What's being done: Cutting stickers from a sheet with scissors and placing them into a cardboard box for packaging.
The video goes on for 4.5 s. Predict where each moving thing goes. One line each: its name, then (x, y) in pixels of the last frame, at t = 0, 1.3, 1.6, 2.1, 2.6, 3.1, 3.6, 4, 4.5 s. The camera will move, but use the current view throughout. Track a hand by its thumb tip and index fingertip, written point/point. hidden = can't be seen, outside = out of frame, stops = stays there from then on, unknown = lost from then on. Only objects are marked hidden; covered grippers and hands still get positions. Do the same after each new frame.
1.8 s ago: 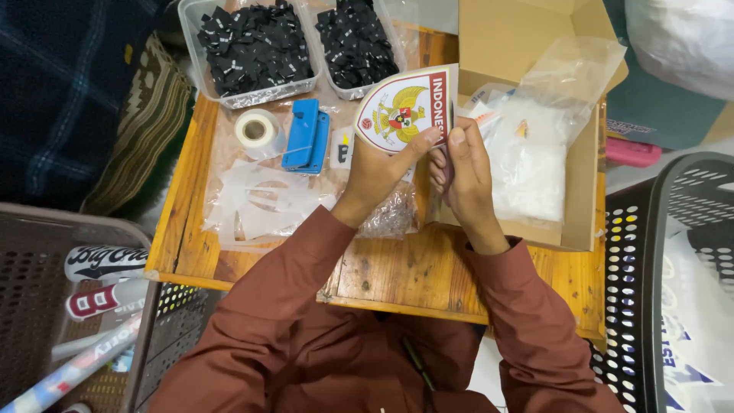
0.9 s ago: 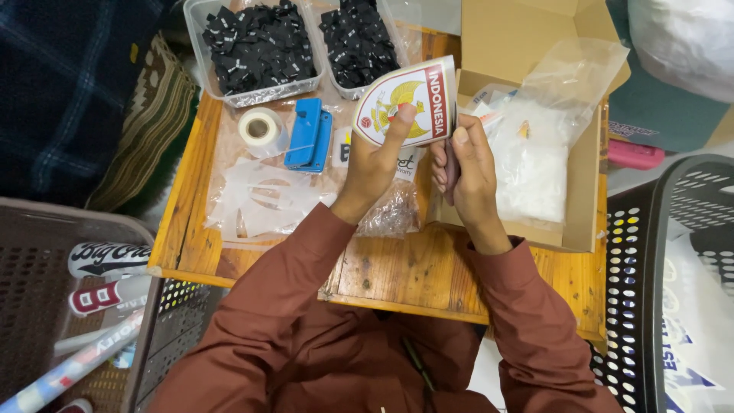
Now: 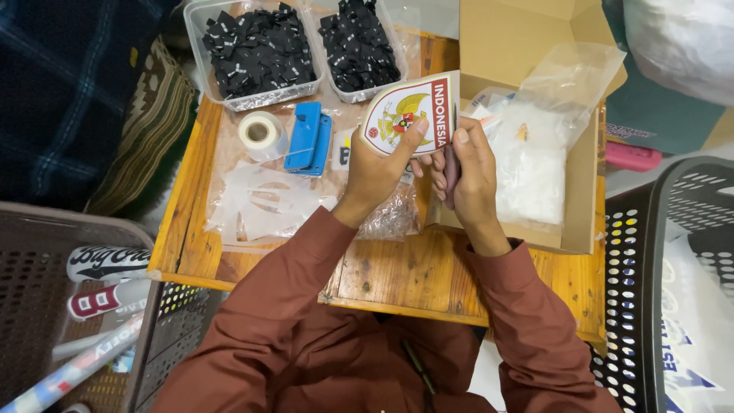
Indonesia shield sticker: (408, 117) (397, 107) (399, 108) (399, 109) (400, 109) (416, 124) (411, 120) (420, 129) (421, 129)
pink-handled thread snips: (452, 155) (467, 137) (460, 138) (464, 137) (451, 154) (462, 156) (459, 161) (467, 158) (468, 148)
left hand: (429, 119)/(427, 120) (413, 109)/(408, 115) (418, 113)/(412, 115) (416, 109)/(412, 114) (419, 112)/(416, 119) (438, 132)/(433, 131) (434, 130)/(433, 124) (446, 139)/(438, 137) (447, 145)/(437, 135)
right hand: (462, 132)/(439, 125) (483, 125)/(459, 118) (471, 127)/(442, 122) (479, 123)/(452, 118) (458, 129)/(438, 126) (470, 127)/(450, 128) (466, 133)/(445, 123) (479, 131)/(457, 126) (479, 128)/(461, 127)

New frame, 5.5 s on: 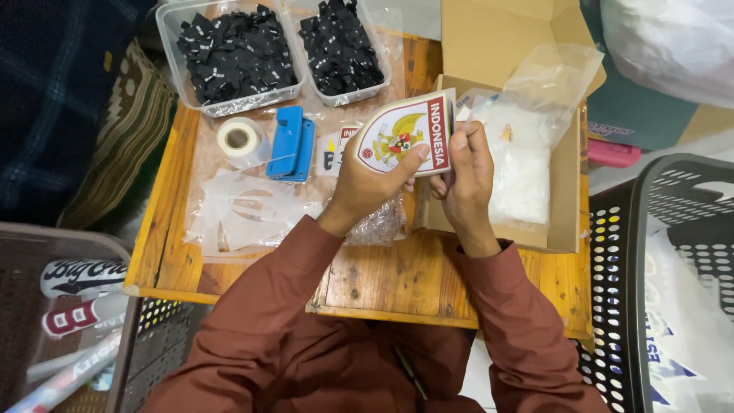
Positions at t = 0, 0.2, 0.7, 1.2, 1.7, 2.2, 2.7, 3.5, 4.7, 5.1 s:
Indonesia shield sticker: (404, 137) (406, 142) (406, 142) (407, 145) (411, 148) (411, 150) (412, 152) (392, 135) (361, 107) (390, 126)
pink-handled thread snips: (451, 132) (452, 128) (453, 127) (454, 126) (458, 119) (458, 120) (460, 120) (450, 142) (502, 115) (278, 173)
left hand: (431, 151)/(421, 134) (434, 155)/(425, 138) (431, 156)/(422, 142) (435, 157)/(426, 141) (437, 164)/(428, 145) (435, 166)/(428, 146) (436, 167)/(426, 146) (417, 143)/(406, 135) (380, 114)/(377, 111) (386, 129)/(390, 117)
right hand: (462, 133)/(446, 133) (465, 133)/(447, 134) (464, 132)/(445, 133) (465, 133)/(445, 135) (468, 130)/(446, 132) (468, 128)/(446, 128) (472, 130)/(452, 132) (461, 122)/(448, 125) (476, 127)/(495, 103) (263, 197)/(259, 172)

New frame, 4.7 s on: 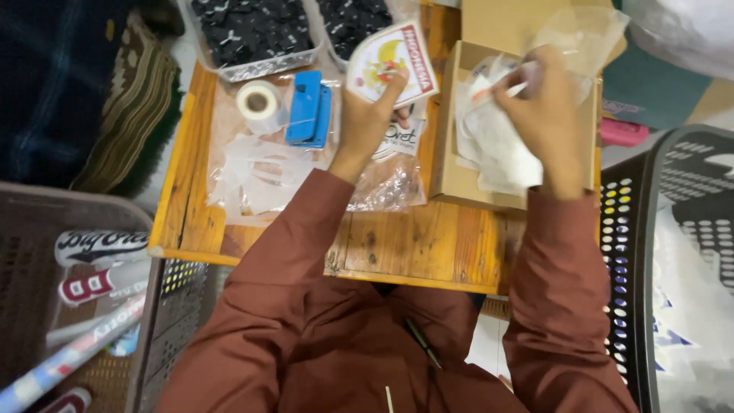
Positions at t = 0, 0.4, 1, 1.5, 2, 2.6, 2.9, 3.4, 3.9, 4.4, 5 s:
Indonesia shield sticker: (388, 67) (415, 88) (395, 49) (429, 64) (485, 84) (449, 137) (437, 155) (419, 156) (415, 137) (462, 120) (445, 132)
pink-handled thread snips: (528, 78) (310, 128) (347, 93) (516, 72) (546, 67) (497, 104) (481, 122) (460, 127) (463, 107) (512, 93) (503, 107)
stack of Big Oret logo and shield stickers: (399, 133) (399, 133) (399, 133) (399, 133) (393, 125) (397, 93) (409, 88) (417, 80) (417, 63) (398, 58) (443, 80)
left hand: (407, 74)/(403, 71) (411, 91)/(414, 79) (409, 68)/(397, 60) (436, 91)/(421, 45) (384, 148)/(379, 81) (390, 83)/(393, 74) (397, 77)/(398, 80) (402, 72)/(408, 58) (403, 72)/(400, 77) (382, 57)/(377, 80) (424, 98)/(430, 76)
right hand: (500, 90)/(521, 66) (295, 151)/(291, 127) (309, 103)/(319, 92) (467, 87)/(502, 80) (520, 91)/(522, 69) (485, 127)/(479, 124) (469, 144)/(461, 139) (452, 142)/(441, 136) (442, 123)/(439, 113) (493, 114)/(493, 103) (479, 122)/(478, 104)

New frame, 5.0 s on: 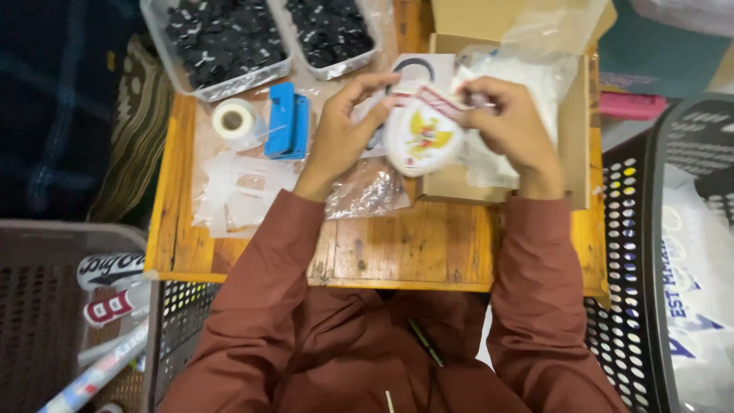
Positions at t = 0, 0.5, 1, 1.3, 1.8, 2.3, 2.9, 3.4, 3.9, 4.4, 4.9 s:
Indonesia shield sticker: (427, 132) (451, 117) (597, 108) (637, 110) (635, 110) (631, 125) (596, 121) (530, 119) stops
pink-handled thread snips: (482, 101) (489, 88) (657, 89) (686, 95) (678, 95) (665, 96) (650, 97) (564, 78) (610, 87) (618, 108) (488, 140)
stack of Big Oret logo and shield stickers: (411, 83) (452, 64) (638, 58) (659, 71) (662, 71) (657, 78) (616, 82) (527, 88) (545, 113) stops
bundle of clear plastic bags: (522, 98) (522, 98) (522, 98) (522, 98) (532, 128) (525, 124) (292, 72) (353, 127) (376, 129) (384, 131) (372, 135)
left hand: (393, 102)/(398, 79) (439, 105)/(408, 32) (492, 100)/(480, 57) (497, 128)/(451, 64) (491, 127)/(465, 96) (496, 117)/(507, 77) (226, 31)/outside (313, 116)/(312, 64) (339, 123)/(331, 77) (353, 122)/(333, 60) (341, 119)/(329, 57)
right hand: (459, 119)/(456, 101) (456, 111)/(471, 95) (615, 102)/(630, 93) (648, 108)/(646, 91) (652, 107)/(631, 85) (648, 123)/(640, 80) (611, 116)/(615, 93) (541, 107)/(555, 91) (589, 92)/(616, 92) (605, 115)/(625, 108) (484, 168)/(499, 151)

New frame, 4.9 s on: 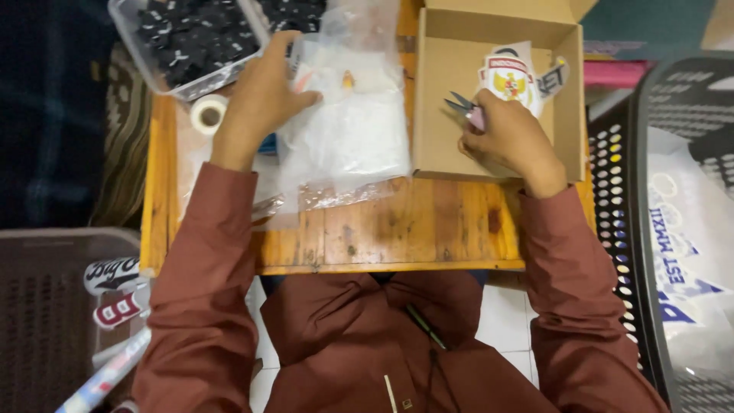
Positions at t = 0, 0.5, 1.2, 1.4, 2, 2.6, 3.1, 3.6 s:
pink-handled thread snips: (469, 112) (475, 123) (477, 123) (477, 123) (486, 111) (491, 85) (481, 84) (407, 117)
blue hole punch: (267, 145) (267, 145) (254, 116) (242, 115) (190, 187) (227, 180) (231, 185) (232, 188)
rubber bands: hidden hidden hidden hidden hidden (457, 123) (444, 118) (373, 157)
left hand: (318, 101)/(300, 37) (318, 90)/(297, 44) (265, 160)/(258, 72) (256, 159)/(237, 66) (212, 233)/(174, 150) (245, 229)/(201, 144) (238, 237)/(200, 150) (370, 151)/(369, 137)
right hand: (467, 141)/(480, 123) (472, 149)/(480, 128) (470, 148)/(485, 137) (470, 147)/(484, 137) (474, 135)/(495, 122) (471, 108)/(479, 92) (450, 107)/(467, 92) (378, 135)/(398, 119)

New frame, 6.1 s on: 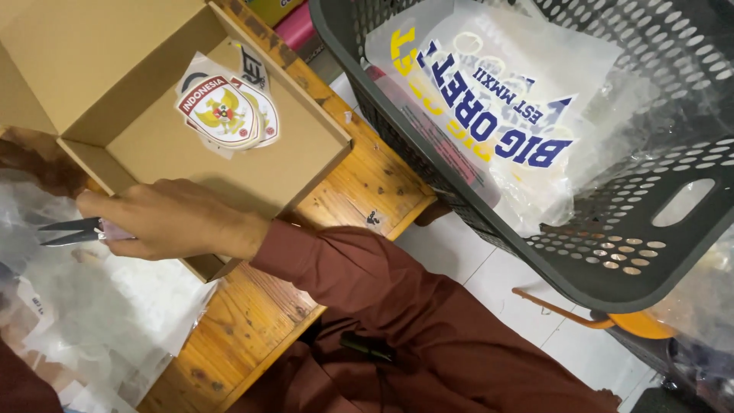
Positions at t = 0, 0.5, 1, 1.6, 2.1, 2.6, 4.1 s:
Indonesia shield sticker: (218, 112) (218, 112) (218, 112) (218, 123) (218, 131) (202, 153) (164, 208)
pink-handled thread snips: (92, 231) (99, 229) (99, 175) (164, 126) (213, 100) (192, 114) (106, 159)
stack of Big Oret logo and shield stickers: (241, 92) (241, 92) (241, 92) (241, 92) (204, 133) (178, 141) hidden
bundle of clear plastic bags: (103, 293) (103, 293) (103, 293) (103, 293) (103, 293) (115, 291) outside
right hand: (123, 239)/(111, 219) (129, 235)/(111, 217) (95, 204)/(87, 164) (131, 142)/(141, 128) (208, 117)/(207, 99) (178, 130)/(191, 121) (85, 184)/(95, 170)

